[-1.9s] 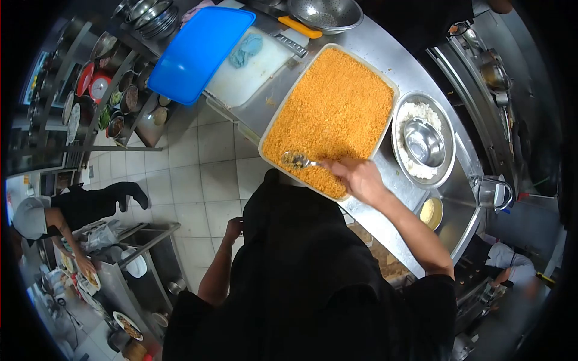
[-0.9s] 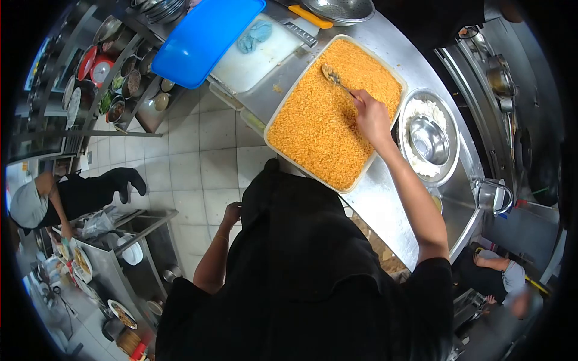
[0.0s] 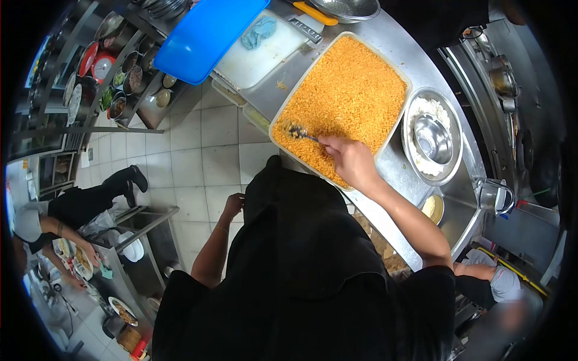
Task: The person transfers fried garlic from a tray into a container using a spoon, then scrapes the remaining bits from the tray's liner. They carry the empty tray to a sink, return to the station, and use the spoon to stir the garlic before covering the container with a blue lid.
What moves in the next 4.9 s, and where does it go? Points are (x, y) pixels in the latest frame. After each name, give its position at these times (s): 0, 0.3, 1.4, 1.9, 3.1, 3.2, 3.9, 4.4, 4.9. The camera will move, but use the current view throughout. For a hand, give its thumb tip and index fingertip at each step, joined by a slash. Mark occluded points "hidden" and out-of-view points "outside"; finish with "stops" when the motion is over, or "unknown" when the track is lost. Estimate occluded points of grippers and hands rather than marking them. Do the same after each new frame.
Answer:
metal spoon: (310, 137) (310, 128) (346, 175) (371, 105) (361, 182) (371, 166) (410, 86) (403, 92) (391, 96)
left hand: (243, 200)/(247, 195) (243, 205)/(246, 201) (242, 201)/(246, 197) (243, 199)/(247, 194) (245, 199)/(248, 197) (246, 197)/(250, 196) (236, 215)/(240, 210) (244, 205)/(249, 203) (244, 184)/(248, 181)
right hand: (333, 148)/(326, 139) (333, 137)/(327, 131) (369, 180)/(361, 172) (386, 126)/(379, 113) (386, 190)/(378, 184) (398, 171)/(388, 167) (420, 78)/(414, 78) (427, 102)/(417, 93) (407, 114)/(399, 101)

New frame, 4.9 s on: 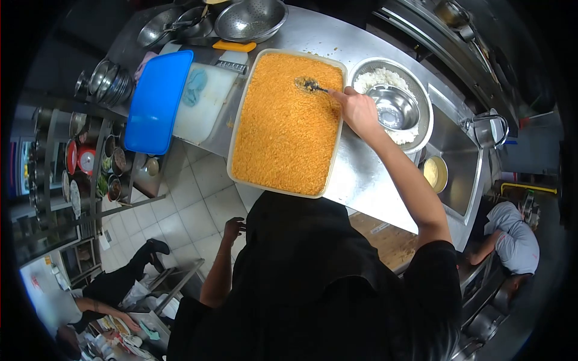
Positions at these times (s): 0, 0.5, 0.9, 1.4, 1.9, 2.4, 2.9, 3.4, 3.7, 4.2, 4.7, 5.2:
metal spoon: (322, 89) (345, 85) (288, 97) (331, 102) (272, 117) (305, 127) (309, 143) (255, 161) (314, 179) (261, 187) (275, 175) (312, 167)
left hand: (241, 221)/(244, 216) (245, 230)/(249, 227) (249, 232)/(251, 228) (250, 232)/(250, 229) (242, 226)/(243, 225) (229, 212)/(232, 212) (212, 214)/(217, 212) (212, 213)/(217, 212) (213, 215)/(218, 213) (206, 239)/(209, 239) (204, 214)/(205, 213) (198, 191)/(201, 191)
right hand: (346, 98)/(334, 90) (359, 98)/(350, 88) (305, 115)/(299, 103) (344, 119)/(337, 108) (297, 136)/(288, 120) (309, 145)/(311, 136) (316, 167)/(314, 151) (269, 188)/(267, 170) (316, 202)/(317, 187) (280, 209)/(272, 194) (274, 198)/(277, 186) (309, 186)/(312, 175)

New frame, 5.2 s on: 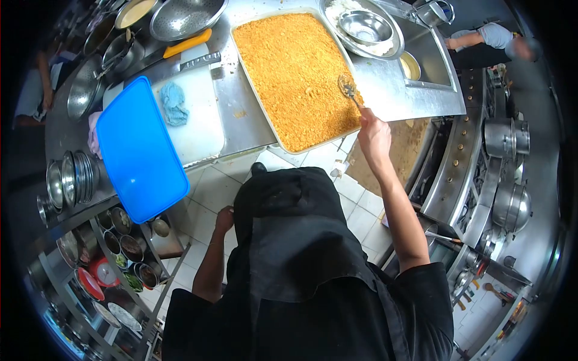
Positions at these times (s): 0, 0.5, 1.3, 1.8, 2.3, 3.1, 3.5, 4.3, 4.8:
metal spoon: (355, 99) (313, 98) (310, 79) (299, 66) (334, 52) (302, 37) (316, 28) (250, 41) (266, 80)
left hand: (230, 209)/(233, 207) (227, 207)/(229, 207) (245, 215)/(248, 213) (243, 212)/(245, 207) (243, 213)/(245, 210) (242, 212)/(244, 207) (240, 208)/(244, 205) (240, 219)/(243, 214) (240, 221)/(242, 219)
right hand: (363, 116)/(359, 106) (337, 119)/(326, 102) (332, 95)/(319, 83) (309, 83)/(307, 76) (336, 66)/(335, 58) (316, 48)/(310, 43) (318, 37)/(319, 40) (261, 50)/(259, 50) (280, 91)/(277, 85)

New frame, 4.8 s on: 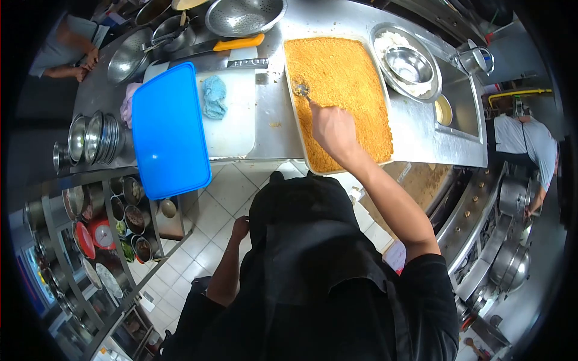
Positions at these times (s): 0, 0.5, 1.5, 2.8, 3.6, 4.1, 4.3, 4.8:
metal spoon: (308, 98) (324, 155) (397, 132) (352, 32) (412, 90) (394, 113) (418, 110) (334, 58)
left hand: (248, 223)/(251, 222) (244, 221)/(246, 220) (293, 223)/(295, 220) (300, 238)/(302, 232) (329, 244)/(328, 236) (347, 272)/(346, 265) (347, 260)/(346, 255) (308, 245)/(306, 243)
right hand: (318, 112)/(317, 105) (341, 177)/(334, 159) (411, 124)/(406, 123) (348, 20)/(348, 17) (419, 108)/(422, 110) (402, 118)/(402, 115) (418, 126)/(415, 127) (353, 72)/(340, 65)

